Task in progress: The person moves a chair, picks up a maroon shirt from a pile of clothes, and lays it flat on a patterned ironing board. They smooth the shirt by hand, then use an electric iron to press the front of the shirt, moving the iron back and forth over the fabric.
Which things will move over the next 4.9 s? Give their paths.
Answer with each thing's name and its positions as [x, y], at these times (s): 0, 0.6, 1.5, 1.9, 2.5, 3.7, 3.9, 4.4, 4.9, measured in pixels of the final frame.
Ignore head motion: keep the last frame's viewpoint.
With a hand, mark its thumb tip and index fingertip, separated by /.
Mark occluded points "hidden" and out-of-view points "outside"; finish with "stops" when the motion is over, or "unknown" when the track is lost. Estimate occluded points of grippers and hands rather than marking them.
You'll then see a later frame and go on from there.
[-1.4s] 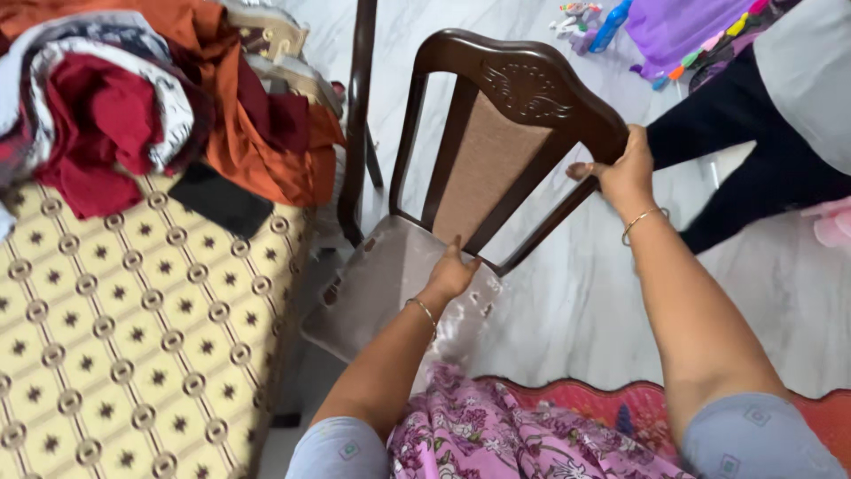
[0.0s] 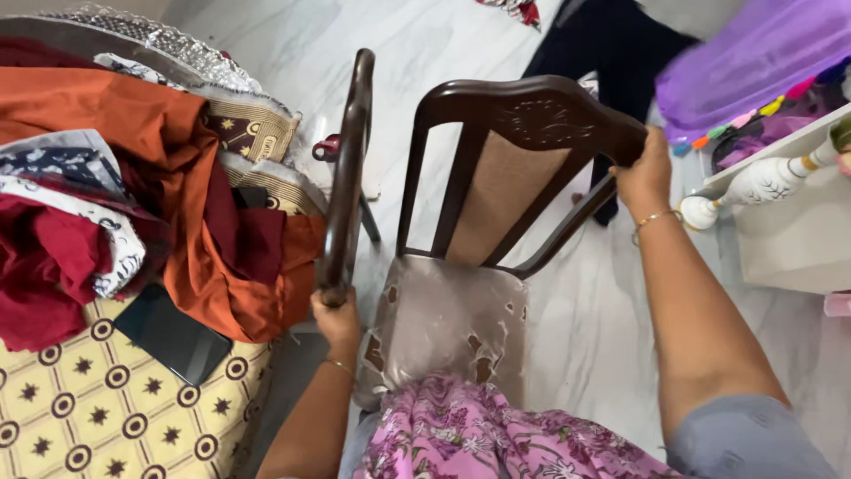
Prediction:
dark wooden chair: [479, 233] [472, 230] [450, 197] stops
dark wooden chair: [346, 200] [349, 154] [330, 145] stops
pile of mixed clothes: [133, 200] [133, 200] [133, 200] [131, 226] [130, 249] [454, 210] [522, 258] [460, 271] [438, 290]
maroon button-up shirt: [40, 53] [40, 53] [40, 53] [40, 53] outside [419, 88] [488, 137] [411, 216] [449, 252]
left hand: [354, 289]/[327, 290] [386, 227]/[366, 213] [103, 255]/[116, 244] [75, 232]/[109, 216] [103, 240]/[128, 226] [413, 252]/[398, 243] [431, 260]/[411, 247] [439, 267]/[414, 252] [433, 328]/[412, 307]
right hand: [610, 167]/[635, 133] [599, 174]/[627, 143] [197, 181]/[205, 119] [195, 119]/[227, 81] [125, 192]/[116, 184] [405, 196]/[378, 86] [493, 214]/[482, 119] [521, 271]/[523, 243] [468, 318]/[477, 299]

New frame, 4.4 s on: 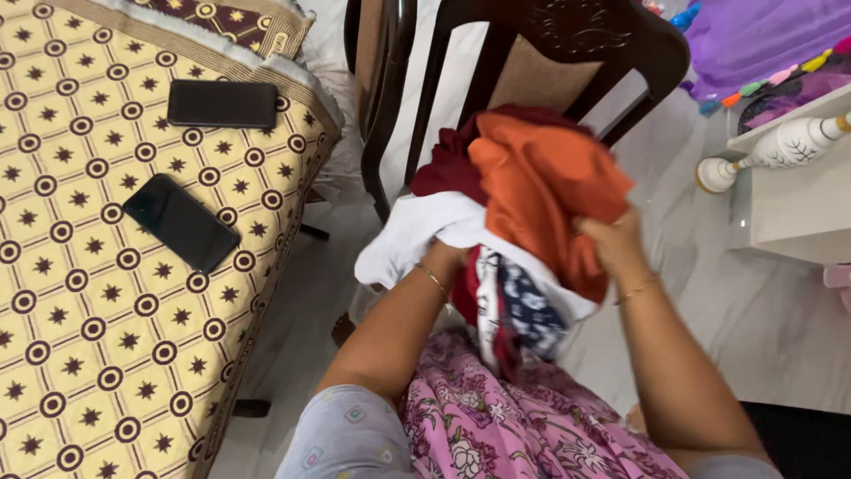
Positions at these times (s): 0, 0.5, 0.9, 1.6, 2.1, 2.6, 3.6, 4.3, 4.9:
pile of mixed clothes: [505, 220] [470, 243] [458, 244] [443, 226] [443, 226] [443, 226] [468, 228] [477, 261] [478, 273]
maroon button-up shirt: [459, 153] [488, 203] [473, 196] [487, 190] [487, 190] [487, 190] [478, 181] [482, 208] [484, 213]
black smartphone: [181, 222] [181, 222] [181, 222] [217, 193] [203, 73] [218, 25] [159, 15] stops
black smartphone: [222, 104] [222, 104] [222, 104] [266, 110] [285, 49] [270, 38] [241, 35] stops
left hand: [478, 216]/[450, 199] [459, 283]/[438, 261] [411, 268]/[381, 240] [284, 212]/[226, 183] [277, 102]/[215, 56] [274, 59]/outside [436, 207]/[434, 178] [463, 262]/[461, 250] [456, 258]/[440, 249]
right hand: [580, 221]/[585, 191] [500, 275]/[509, 257] [476, 250]/[492, 213] [302, 147]/[296, 91] [315, 94]/[325, 41] [320, 116]/[323, 59] [482, 219]/[512, 184] [489, 262]/[497, 247] [530, 210]/[528, 203]

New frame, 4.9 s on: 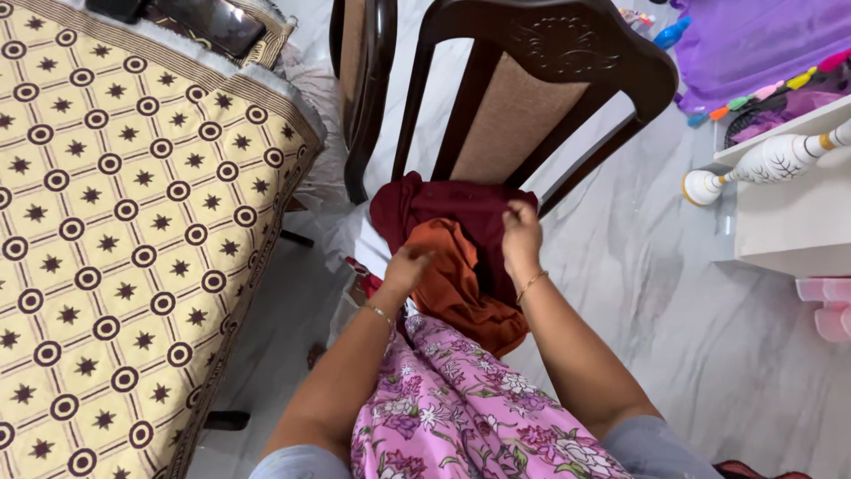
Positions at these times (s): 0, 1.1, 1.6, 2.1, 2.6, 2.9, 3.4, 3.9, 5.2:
pile of mixed clothes: [452, 273] [421, 258] [436, 197] stops
maroon button-up shirt: [459, 213] [633, 176] [448, 268] [447, 264] [445, 276] [444, 274] [452, 281] [455, 264] [506, 223]
left hand: [432, 256]/[416, 246] [428, 253]/[427, 247] [366, 213]/[391, 214] [393, 220]/[396, 209] [405, 225]/[393, 209] [405, 209]/[399, 206] [427, 228]/[422, 225] [371, 215]/[364, 205] [307, 232]/[300, 223]
right hand: [506, 211]/[504, 205] outside [517, 303]/[507, 301] [498, 260]/[491, 235] [483, 241]/[494, 216] [475, 248]/[492, 235] [502, 258]/[503, 246] [548, 220]/[552, 216] [743, 57]/[734, 45]

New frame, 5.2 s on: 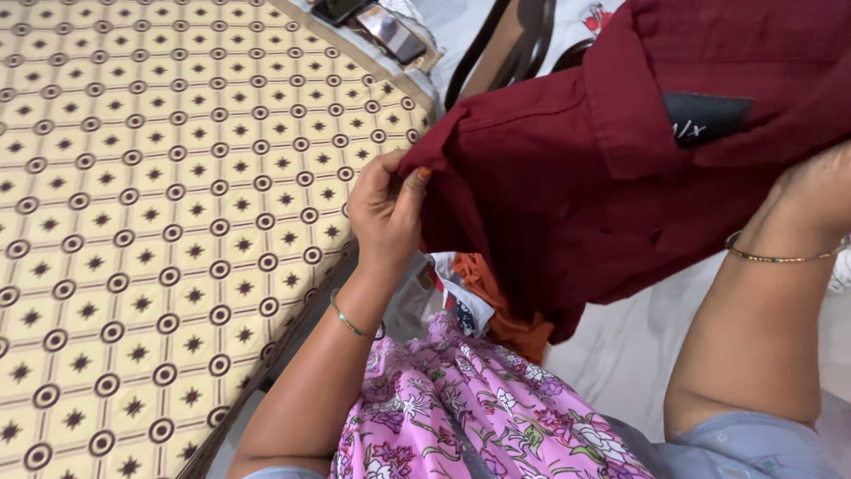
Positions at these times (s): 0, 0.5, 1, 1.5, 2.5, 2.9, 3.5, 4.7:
maroon button-up shirt: [598, 186] [502, 178] [392, 184] [293, 230] [236, 228] [292, 252] [330, 282] [333, 295]
left hand: [423, 170]/[419, 162] [283, 206]/[269, 206] [92, 296]/[56, 309] outside outside [106, 247]/[105, 233] [125, 211]/[108, 185] outside
right hand: [838, 92]/[830, 80] [734, 44]/[716, 38] [598, 27]/[573, 26] [459, 71]/[455, 106] [249, 40]/[238, 34] [294, 150]/[279, 144] [308, 220]/[292, 213] outside

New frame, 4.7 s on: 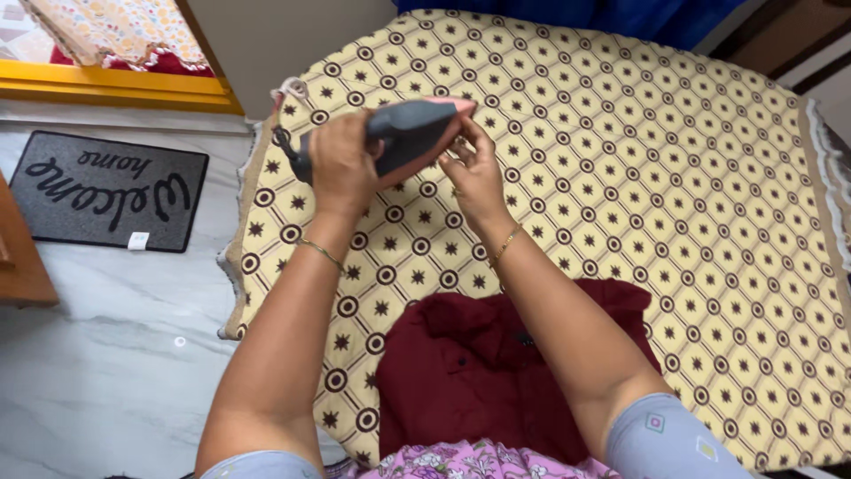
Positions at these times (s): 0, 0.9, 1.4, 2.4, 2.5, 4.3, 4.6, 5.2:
maroon button-up shirt: [499, 373] [499, 373] [499, 373] [480, 364] [482, 359] hidden [550, 283] [483, 277]
grey and pink electric iron: [383, 142] [208, 103] [229, 105] [415, 82] stops
left hand: [373, 145]/[368, 113] [216, 123]/[184, 98] [234, 150]/[183, 134] [434, 298]/[428, 282] [434, 296]/[425, 286] unknown
right hand: [442, 160]/[461, 121] [263, 146]/[239, 89] [377, 213]/[365, 178] [613, 322]/[604, 292] [617, 318]/[614, 294] unknown

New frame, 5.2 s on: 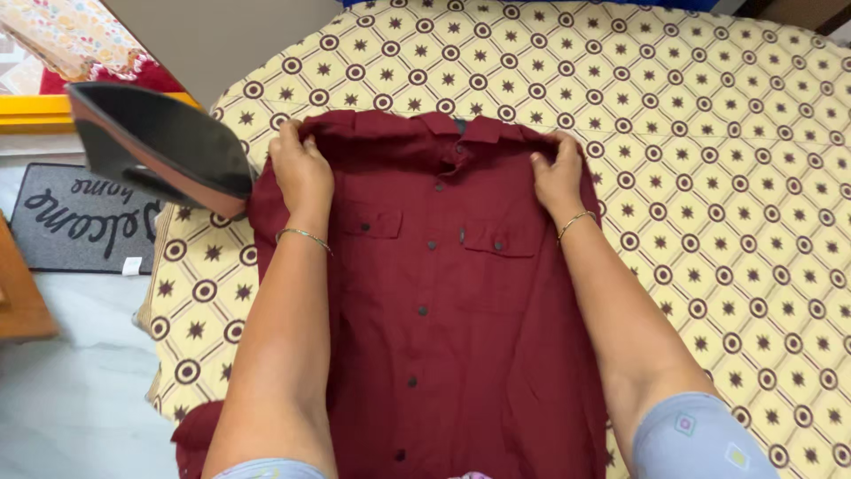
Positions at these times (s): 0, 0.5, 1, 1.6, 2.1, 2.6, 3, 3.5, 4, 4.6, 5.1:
maroon button-up shirt: [428, 286] [423, 252] [423, 237] [428, 237] [450, 243] [476, 279] [500, 284] [474, 307] [454, 322] [461, 342] [460, 345]
left hand: [309, 140]/[298, 126] [349, 96]/[324, 108] [373, 119]/[363, 123] [378, 117]/[363, 87] [460, 224]/[437, 172] [508, 292]/[485, 233] [519, 301]/[496, 242] [506, 307]/[478, 256] [477, 379]/[457, 328] outside/[484, 468] outside
right hand: [535, 153]/[550, 137] [510, 117]/[519, 120] [475, 108]/[482, 101] [476, 111]/[487, 85] [549, 231]/[564, 184] [642, 217]/[638, 213] [657, 150]/[694, 125] [638, 289]/[640, 259] [595, 315]/[626, 288] [566, 423]/[576, 399] [587, 441]/[598, 434]

